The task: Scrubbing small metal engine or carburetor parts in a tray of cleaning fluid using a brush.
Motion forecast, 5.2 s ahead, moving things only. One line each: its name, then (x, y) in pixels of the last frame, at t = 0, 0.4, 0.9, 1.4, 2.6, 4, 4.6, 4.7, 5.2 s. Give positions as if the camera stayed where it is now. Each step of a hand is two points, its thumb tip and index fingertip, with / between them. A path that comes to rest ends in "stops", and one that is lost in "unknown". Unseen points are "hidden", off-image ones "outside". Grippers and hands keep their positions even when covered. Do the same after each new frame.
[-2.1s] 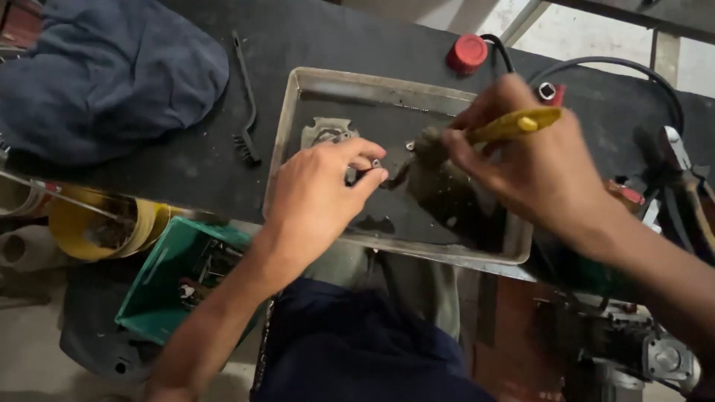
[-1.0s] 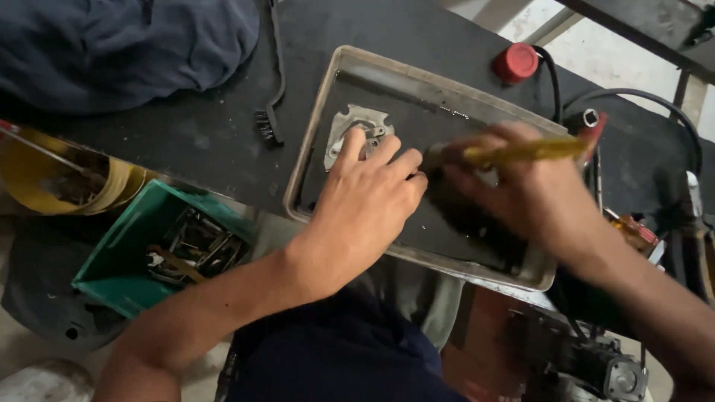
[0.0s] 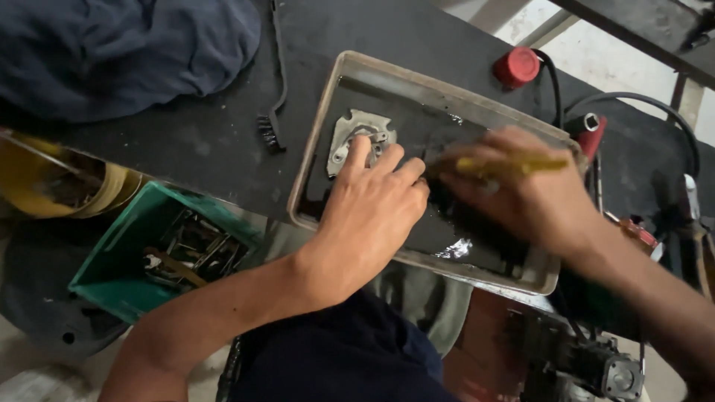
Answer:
yellow-handled paintbrush: (492, 169) (493, 190) (489, 157) (507, 170) (501, 182) (602, 234) (592, 234) (589, 234) (573, 227)
small curved metal lever: (439, 173) (441, 171) (440, 171) (439, 171) (440, 169) (468, 176) (460, 170) (462, 170) (450, 182)
left hand: (400, 197)/(404, 204) (404, 200)/(407, 203) (403, 195)/(405, 205) (403, 197)/(406, 203) (401, 197)/(405, 204) (443, 183)/(436, 178) (450, 151)/(441, 155) (450, 153)/(449, 150) (426, 208)/(447, 156)
right hand: (455, 181)/(449, 148) (449, 204)/(435, 174) (448, 173)/(443, 146) (462, 191)/(460, 164) (453, 199)/(444, 165) (537, 199)/(542, 190) (531, 204)/(533, 193) (531, 204)/(531, 193) (510, 209)/(519, 191)

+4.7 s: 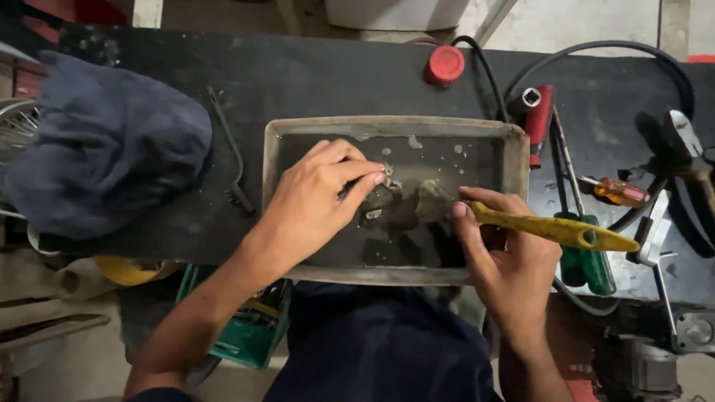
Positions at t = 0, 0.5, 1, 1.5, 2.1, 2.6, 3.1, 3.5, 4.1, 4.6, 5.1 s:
yellow-handled paintbrush: (523, 223) (506, 220) (464, 183) (437, 170) (439, 220) (455, 206) (438, 232) (442, 228) (430, 219) (442, 215) (435, 231)
small curved metal lever: (395, 188) (390, 201) (382, 204) (386, 199) hidden hidden hidden hidden hidden (386, 201) (384, 200)
left hand: (376, 178)/(382, 171) (375, 229)/(382, 178) (368, 223)/(375, 178) (370, 224)/(375, 182) (368, 220)/(373, 176) (371, 223)/(378, 186) (369, 222)/(374, 182) (370, 225)/(377, 181) (372, 222)/(368, 192) (374, 226)/(380, 182) (354, 204)/(382, 173)
right hand: (459, 208)/(463, 194) (444, 215)/(453, 194) (418, 217)/(413, 191) (408, 186)/(400, 163) (413, 236)/(392, 213) (428, 216)/(421, 194) (407, 235)/(381, 212) (412, 239)/(394, 218) (387, 228)/(372, 210) (410, 229)/(399, 211) (401, 253)/(386, 229)

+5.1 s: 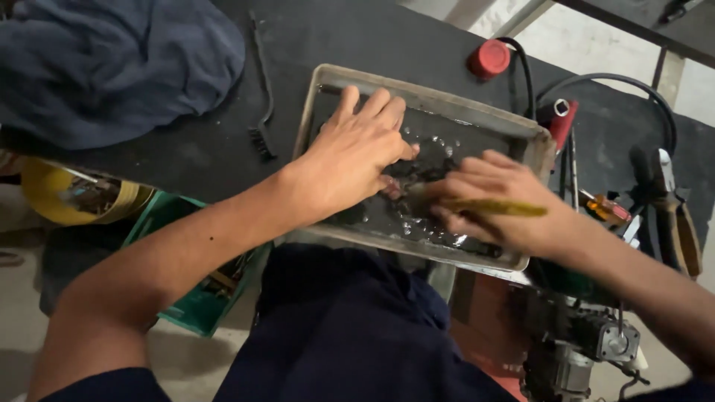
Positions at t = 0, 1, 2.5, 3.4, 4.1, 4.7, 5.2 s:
yellow-handled paintbrush: (475, 205) (562, 208) (526, 217) (525, 220) (537, 221) stops
small curved metal lever: (411, 173) (429, 168) (441, 171) hidden hidden (446, 170) (448, 169)
left hand: (380, 172)/(414, 147) (403, 189)/(428, 147) (424, 196)/(436, 150) (427, 205)/(443, 158) (428, 210)/(447, 161) (425, 201)/(448, 153) (427, 200)/(449, 150)
right hand: (441, 220)/(420, 197) (493, 206)/(486, 183) (458, 205)/(460, 188) (460, 195)/(461, 175) (469, 197)/(469, 180) (466, 198)/(464, 183) (464, 200)/(463, 181)

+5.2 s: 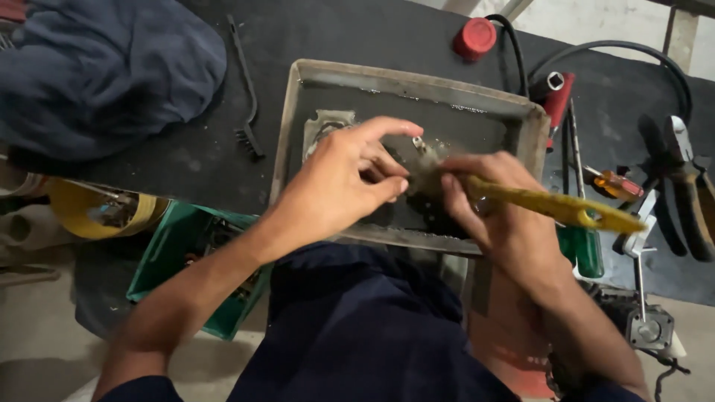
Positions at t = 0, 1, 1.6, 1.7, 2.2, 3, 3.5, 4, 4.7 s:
yellow-handled paintbrush: (520, 198) (527, 190) (584, 189) (575, 194) (542, 212) (536, 206) (531, 209) (553, 195) (557, 180)
small curved metal lever: (425, 154) (427, 157) (419, 158) (419, 159) (422, 157) (421, 152) (425, 153) (421, 155) (426, 189)
left hand: (405, 188)/(425, 134) (408, 194)/(428, 142) (400, 184)/(413, 131) (400, 184)/(415, 131) (405, 196)/(426, 139) (403, 190)/(417, 129) (411, 184)/(421, 126) (402, 180)/(415, 122) (415, 202)/(424, 137)
right hand: (446, 185)/(443, 166) (449, 183)/(448, 169) (500, 179)/(501, 162) (481, 199)/(488, 166) (441, 195)/(454, 204) (427, 192)/(435, 199) (443, 200)/(448, 193) (461, 215)/(461, 180) (459, 172)/(474, 151)

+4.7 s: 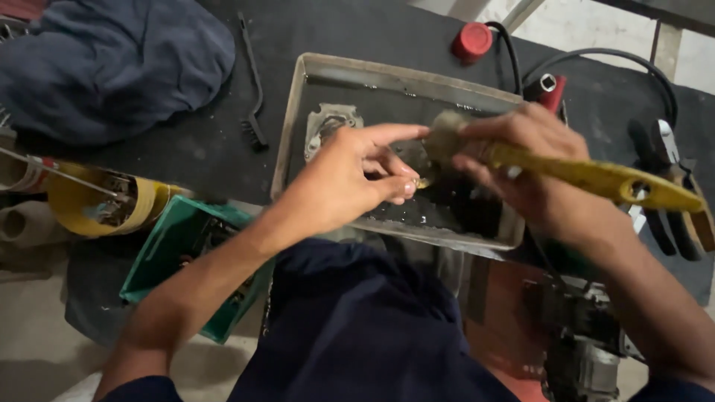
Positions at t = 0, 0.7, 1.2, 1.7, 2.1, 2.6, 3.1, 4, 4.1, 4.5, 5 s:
yellow-handled paintbrush: (553, 168) (521, 163) (504, 207) (491, 213) (502, 183) (556, 149) (487, 163) (563, 121) (568, 124) (580, 186) (530, 184)
small curved metal lever: (428, 176) (412, 154) (418, 139) (415, 132) (413, 135) (400, 150) (397, 135) (406, 104) (402, 103) (421, 113) (427, 137)
left hand: (417, 187)/(427, 128) (401, 177)/(416, 120) (395, 164)/(414, 113) (392, 159)/(413, 110) (389, 159)/(410, 139) (382, 138)/(402, 122) (394, 151)/(410, 92) (406, 103)/(414, 91) (404, 117)/(398, 76) (408, 132)/(413, 116) (425, 158)/(426, 121)
right hand: (459, 161)/(474, 140) (440, 163)/(450, 148) (454, 202)/(445, 172) (430, 193)/(412, 173) (452, 184)/(451, 157) (473, 153)/(471, 141) (433, 160)/(426, 140) (482, 137)/(471, 112) (485, 132)/(477, 106) (508, 175)/(504, 144) (445, 138)/(468, 114)

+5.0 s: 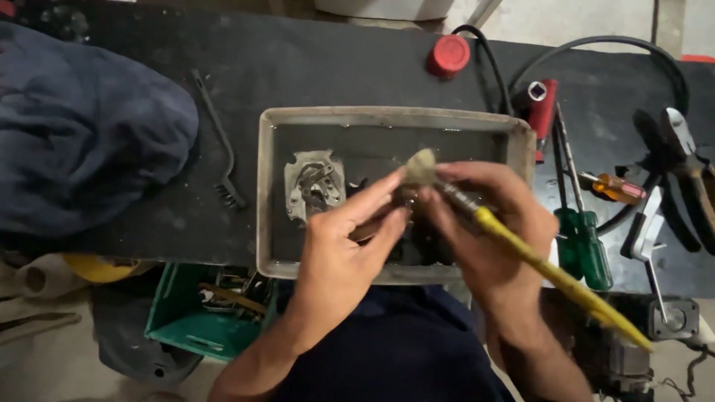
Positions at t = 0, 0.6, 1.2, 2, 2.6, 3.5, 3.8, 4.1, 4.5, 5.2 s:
yellow-handled paintbrush: (520, 246) (507, 240) (491, 258) (501, 257) (530, 241) (521, 239) (491, 275) (496, 276) (510, 253) (506, 250)
small curved metal lever: (404, 192) (397, 187) (405, 176) (403, 175) (397, 178) (401, 182) (401, 185) (400, 178) (389, 192) (399, 174)
left hand: (406, 216)/(401, 173) (397, 210)/(395, 173) (389, 212)/(392, 173) (391, 215)/(391, 175) (390, 217)/(387, 175) (394, 219)/(392, 178) (386, 218)/(394, 180) (388, 216)/(387, 174) stops
right hand: (422, 196)/(442, 171) (423, 178)/(437, 167) (397, 219)/(406, 199) (394, 205)/(406, 191) (403, 194)/(418, 182) (409, 184)/(419, 180) (387, 216)/(397, 203) (396, 210)/(410, 193) (402, 203)/(414, 181) (392, 215)/(396, 196)

